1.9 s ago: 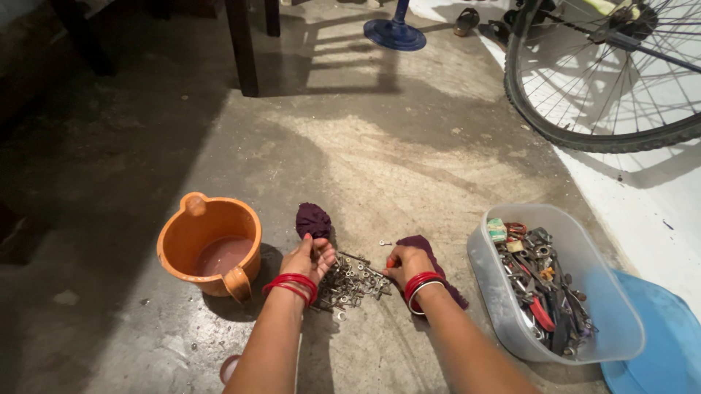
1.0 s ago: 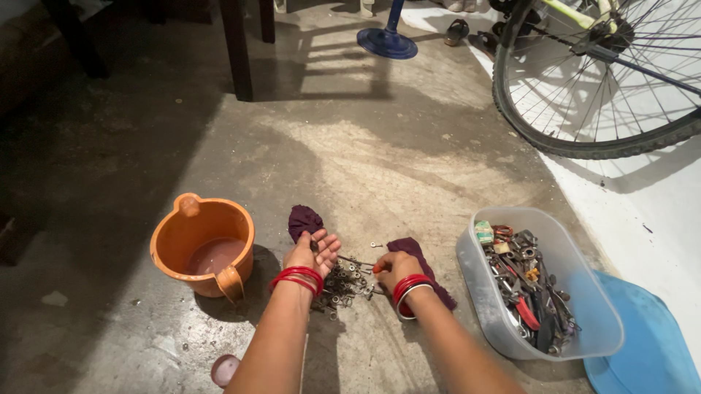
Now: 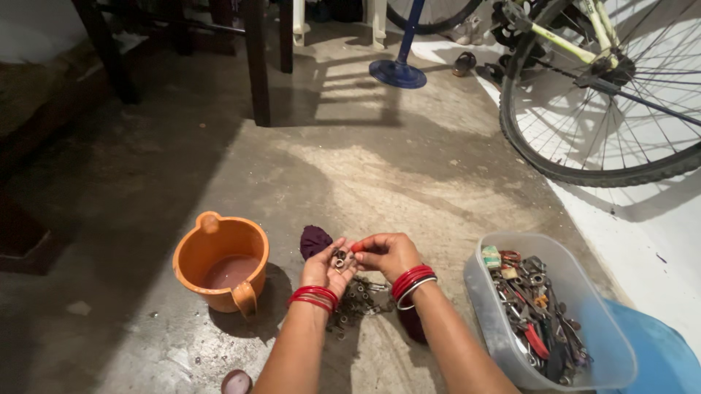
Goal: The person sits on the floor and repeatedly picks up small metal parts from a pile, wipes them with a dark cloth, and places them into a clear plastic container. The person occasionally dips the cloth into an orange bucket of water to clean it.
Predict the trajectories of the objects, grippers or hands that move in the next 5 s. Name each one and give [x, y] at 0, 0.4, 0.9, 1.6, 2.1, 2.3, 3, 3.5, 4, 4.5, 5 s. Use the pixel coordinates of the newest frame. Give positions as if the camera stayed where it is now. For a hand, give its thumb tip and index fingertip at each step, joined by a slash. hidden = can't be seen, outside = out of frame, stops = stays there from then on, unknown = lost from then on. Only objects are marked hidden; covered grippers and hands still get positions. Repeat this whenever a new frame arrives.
crumpled dark purple cloth: [314, 241] [314, 241] [314, 241] [314, 241] [314, 241] [314, 241] [314, 241] [314, 241] [327, 213] [327, 217] [300, 236]
handful of metal nuts: [340, 259] [344, 257] [340, 256] [338, 254] [346, 250] [347, 251] [342, 253] [306, 260] [305, 269] [310, 263] [315, 256]
left hand: [332, 244]/[342, 238] [335, 241]/[345, 236] [330, 235]/[343, 236] [338, 243]/[337, 233] [338, 239]/[344, 237] [338, 237]/[347, 236] [340, 236]/[346, 236] [294, 246]/[304, 246] [304, 250]/[304, 248] [311, 222]/[328, 211] [270, 214]/[286, 196]
right hand: [358, 256]/[355, 248] [357, 252]/[355, 243] [350, 261]/[347, 252] [349, 255]/[348, 246] [355, 245]/[352, 236] [354, 249]/[352, 235] [352, 255]/[352, 244] [349, 239]/[348, 232] [336, 204]/[331, 198] [321, 224]/[319, 204] [291, 249]/[298, 229]

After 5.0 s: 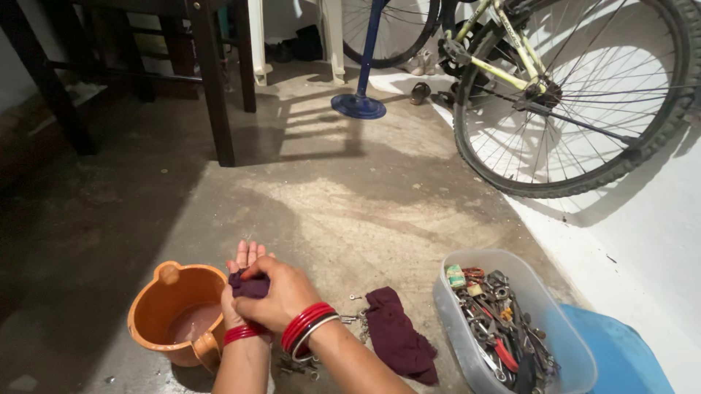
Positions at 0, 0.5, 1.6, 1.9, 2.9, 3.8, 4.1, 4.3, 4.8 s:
crumpled dark purple cloth: [250, 286] [324, 249] [299, 246] [209, 276] [195, 333] stops
long maroon cloth: [399, 336] [399, 336] [399, 336] [399, 336] [392, 332] [339, 266] [298, 259] [343, 262] [365, 254]
handful of metal nuts: [279, 298] [282, 289] [262, 297] [273, 294] [307, 285] hidden hidden hidden [296, 286]
left hand: [229, 261]/[246, 239] [272, 263]/[283, 240] [248, 269]/[261, 262] [254, 287]/[265, 284] [293, 270]/[302, 267] [336, 265]/[340, 248] [300, 256]/[310, 246] [327, 263]/[335, 256] [290, 257]/[289, 250]
right hand: [244, 299]/[252, 276] [337, 223]/[326, 226] [317, 221]/[290, 224] [221, 237]/[211, 236] [383, 314]/[387, 302] [353, 240]/[354, 235] [304, 274]/[309, 247] [373, 229]/[358, 224] [358, 216]/[369, 216]

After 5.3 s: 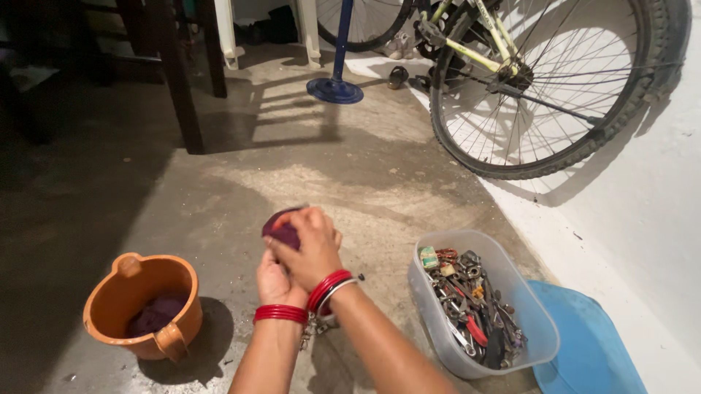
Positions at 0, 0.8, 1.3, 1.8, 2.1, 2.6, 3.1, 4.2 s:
long maroon cloth: [283, 228] [275, 224] [283, 213] [298, 219] [278, 214] [286, 218] [289, 198] [341, 243]
handful of metal nuts: [277, 260] [291, 250] [294, 253] [297, 256] [290, 258] [279, 260] [261, 255] [259, 268]
left hand: [271, 237]/[289, 222] [275, 238]/[288, 228] [271, 229]/[290, 217] [285, 229]/[303, 218] [247, 221]/[259, 207] [265, 236]/[280, 224] [233, 220]/[248, 201] [245, 244]/[255, 234]
right hand: [272, 243]/[282, 229] [292, 213]/[290, 201] [274, 231]/[278, 205] [306, 214]/[299, 194] [259, 227]/[248, 207] [287, 208]/[283, 197] [264, 219]/[257, 191] [349, 214]/[341, 214]

